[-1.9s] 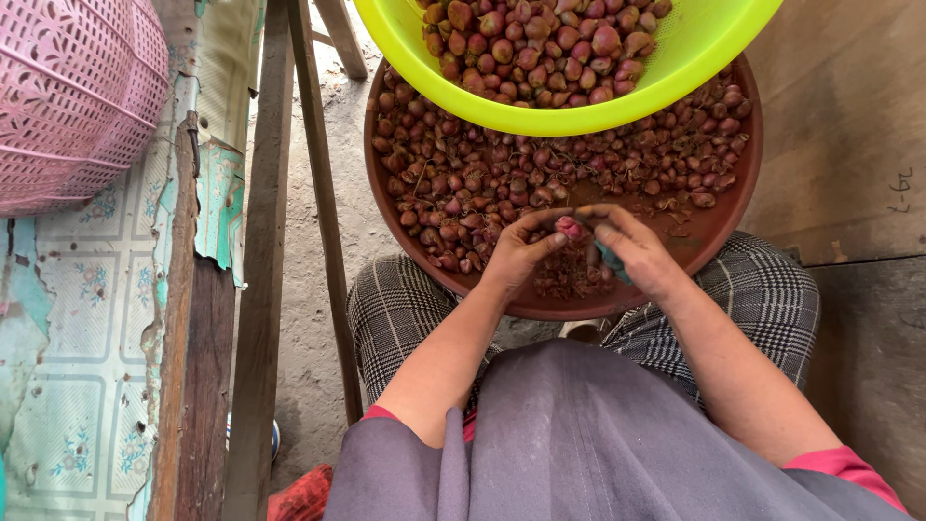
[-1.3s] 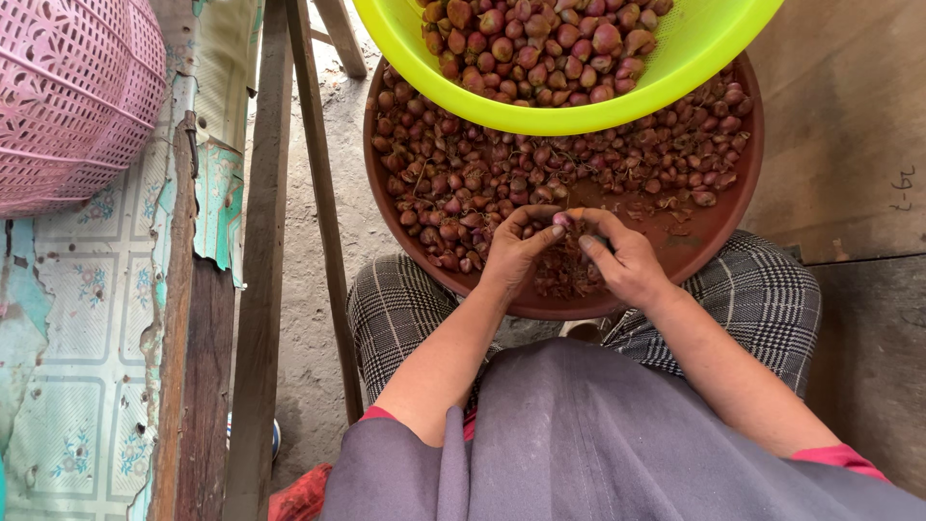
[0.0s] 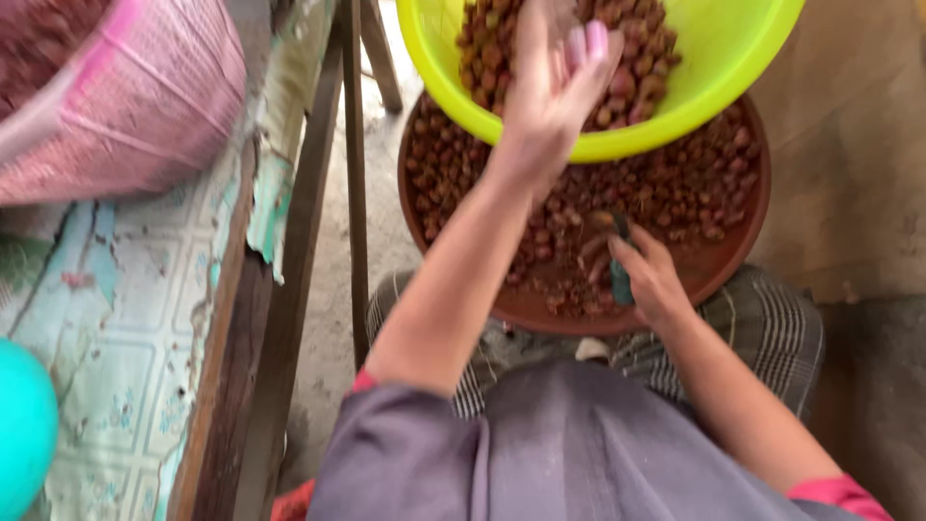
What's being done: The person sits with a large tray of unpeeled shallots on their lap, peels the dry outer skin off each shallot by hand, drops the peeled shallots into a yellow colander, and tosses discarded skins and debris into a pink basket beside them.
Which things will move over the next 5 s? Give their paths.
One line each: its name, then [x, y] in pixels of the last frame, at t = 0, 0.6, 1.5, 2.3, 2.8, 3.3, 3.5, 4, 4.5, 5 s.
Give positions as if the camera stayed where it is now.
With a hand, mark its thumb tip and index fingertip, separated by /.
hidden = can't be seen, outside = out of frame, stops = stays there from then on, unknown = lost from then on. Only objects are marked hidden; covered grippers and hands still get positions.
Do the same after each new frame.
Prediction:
small knife with teal handle: [621, 263] [626, 245] [594, 263] [613, 260] [597, 265] [595, 266] [605, 268] [607, 273] [595, 262] [593, 260]
left hand: [595, 88]/[573, 41] [548, 257]/[555, 247] [562, 252]/[557, 245] [571, 266]/[573, 250] [578, 265]/[566, 248] [574, 262]/[563, 248] [572, 258]/[565, 250] [571, 259]/[571, 238] stops
right hand: [615, 240]/[601, 230] [607, 253]/[607, 230] [587, 267]/[583, 244] [592, 256]/[598, 239] [599, 258]/[585, 246] [599, 260]/[583, 245] [590, 272]/[587, 244] [602, 262]/[594, 233] [596, 263]/[586, 244] [597, 261]/[587, 239]

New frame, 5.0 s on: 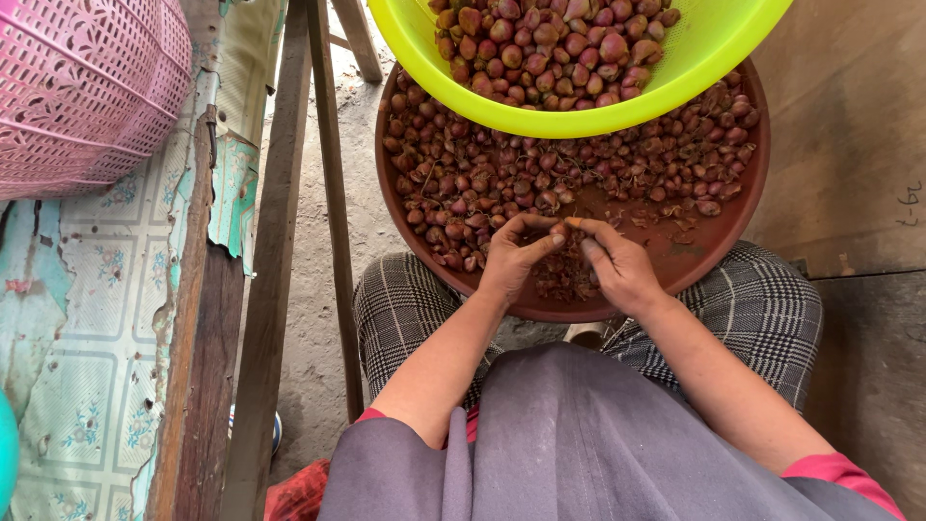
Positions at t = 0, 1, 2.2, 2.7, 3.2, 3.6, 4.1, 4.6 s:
small knife with teal handle: [583, 243] [604, 243] [598, 261] [601, 256] [591, 253] [587, 245] stops

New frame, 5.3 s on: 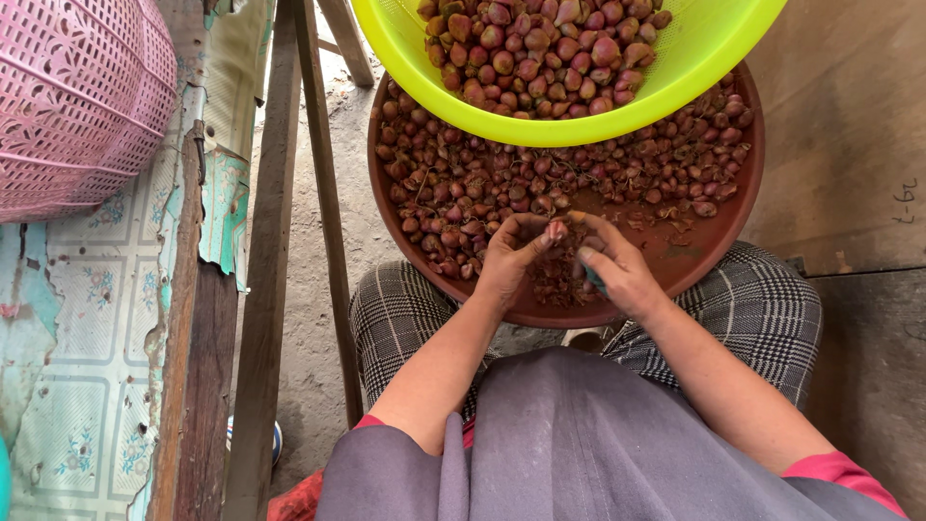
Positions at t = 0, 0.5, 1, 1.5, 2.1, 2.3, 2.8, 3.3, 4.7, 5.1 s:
small knife with teal handle: [590, 271] [600, 248] [595, 245] [566, 225] [593, 222] [573, 239] [571, 248] [578, 252] [558, 213] [564, 199]
shallot: [556, 229] [564, 253] [555, 252] hidden hidden hidden hidden hidden hidden hidden
left hand: [548, 237]/[543, 222] [561, 253]/[560, 235] [545, 244]/[547, 236] [518, 222]/[519, 218] [551, 242]/[543, 225] [553, 246]/[542, 233] [550, 253]/[540, 242] [545, 245]/[543, 243] [501, 209]/[510, 219] [502, 209]/[507, 204]
right hand: [586, 251]/[573, 221] [582, 248]/[581, 237] [568, 258]/[581, 201] [565, 240]/[564, 202] [576, 223]/[579, 197] [578, 246]/[569, 219] [566, 252]/[562, 230] [550, 257]/[559, 243] [557, 224]/[556, 196] [551, 212]/[551, 192]

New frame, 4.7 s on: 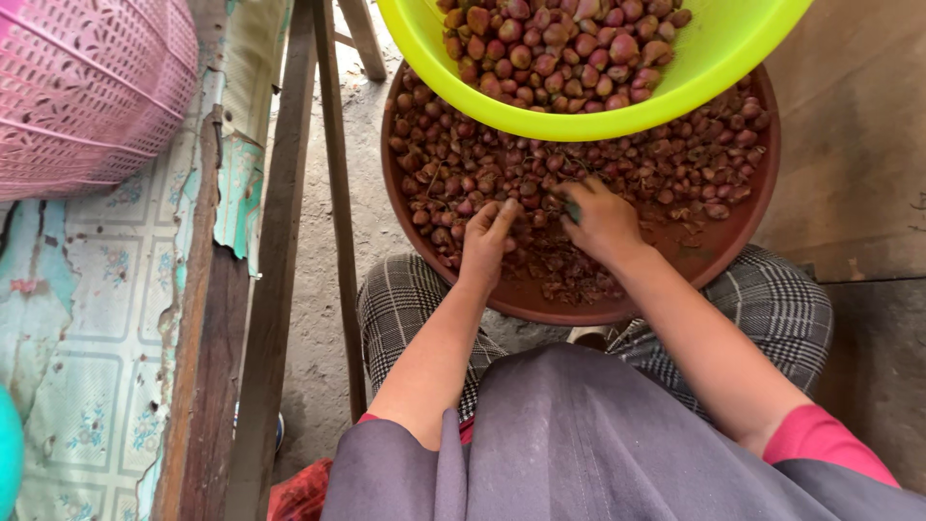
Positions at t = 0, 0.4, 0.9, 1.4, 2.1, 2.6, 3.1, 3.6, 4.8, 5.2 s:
small knife with teal handle: [569, 210] [575, 196] [574, 216] [566, 229] [567, 229] [582, 228] [573, 249] [598, 238] [562, 214] [592, 218]
shallot: hidden hidden [538, 210] [543, 214] [546, 220] [554, 227] [551, 226] [555, 236] hidden hidden
left hand: [512, 203]/[520, 214] [513, 203]/[517, 199] [532, 215]/[531, 200] [541, 223]/[543, 201] [546, 228]/[547, 214] [553, 235]/[552, 224] [542, 229]/[547, 216] [546, 232]/[561, 236] [531, 220]/[529, 215] [564, 239]/[560, 229]
right hand: [567, 221]/[567, 192] [562, 208]/[562, 188] [544, 225]/[553, 195] [561, 237]/[559, 204] [560, 235]/[558, 214] [576, 230]/[572, 214] [574, 237]/[562, 225] [576, 238]/[583, 204] [551, 223]/[556, 193] [569, 224]/[574, 222]

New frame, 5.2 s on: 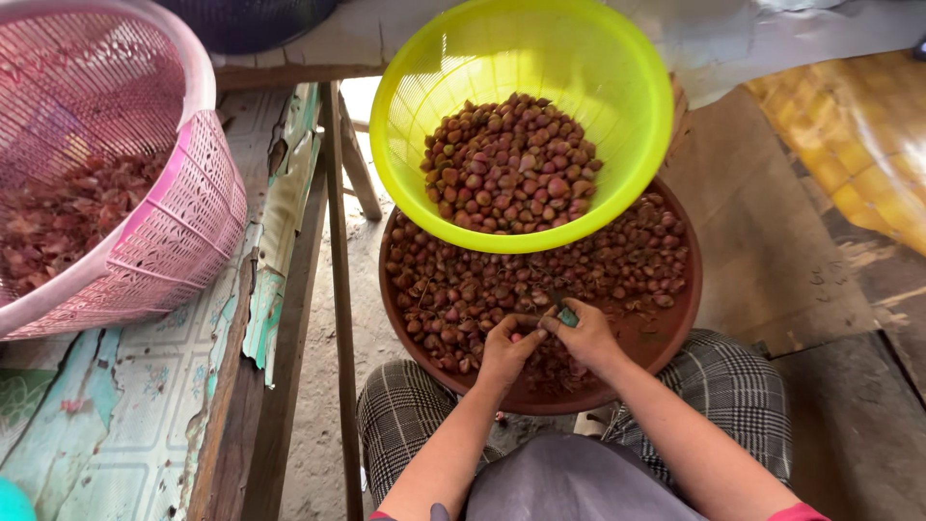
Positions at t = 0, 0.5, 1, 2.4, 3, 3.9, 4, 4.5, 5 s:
small knife with teal handle: [564, 313] [575, 339] [574, 339] [561, 338] [585, 334] [586, 319] [590, 322] [583, 323] [561, 331]
shallot: [541, 327] [556, 339] [559, 341] [547, 339] hidden hidden hidden hidden hidden
left hand: [543, 332]/[539, 325] [551, 338]/[551, 338] [558, 343]/[556, 341] [541, 343]/[534, 342] [573, 222]/[544, 207] [480, 280]/[465, 261] [488, 308]/[479, 294] [529, 329]/[523, 317] [542, 338]/[534, 331]
right hand: [545, 319]/[549, 318] [573, 347]/[570, 328] [572, 339]/[567, 330] [560, 343]/[552, 329] [580, 324]/[575, 313] [575, 323]/[575, 309] [572, 327]/[577, 308] [565, 333]/[564, 320] [561, 336]/[552, 319]

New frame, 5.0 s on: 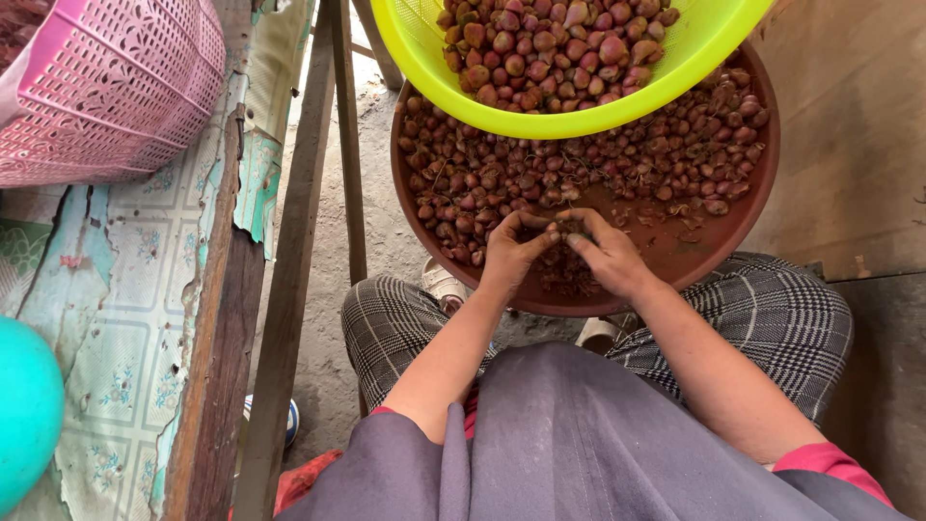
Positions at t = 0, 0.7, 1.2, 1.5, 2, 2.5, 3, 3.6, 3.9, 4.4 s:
small knife with teal handle: [576, 230] [572, 234] [597, 238] [607, 215] [593, 231] [605, 226] [605, 227] [586, 229] [582, 231] [607, 226]
shallot: hidden hidden hidden [546, 199] [566, 229] [571, 224] [573, 230] [560, 218] [557, 223] [566, 236]
left hand: [554, 236]/[546, 227] [555, 243]/[548, 234] [526, 181]/[522, 166] [538, 194]/[534, 185] [557, 221]/[555, 219] [564, 233]/[562, 220] [575, 237]/[572, 221] [554, 224]/[559, 213] [558, 230]/[558, 221] [555, 228]/[566, 225]
right hand: [574, 235]/[567, 216] [570, 237]/[565, 229] [593, 219]/[583, 207] [589, 216]/[588, 203] [571, 241]/[573, 224] [579, 233]/[581, 213] [586, 224]/[594, 220] [582, 237]/[573, 212] [576, 236]/[570, 220] [590, 226]/[590, 209]

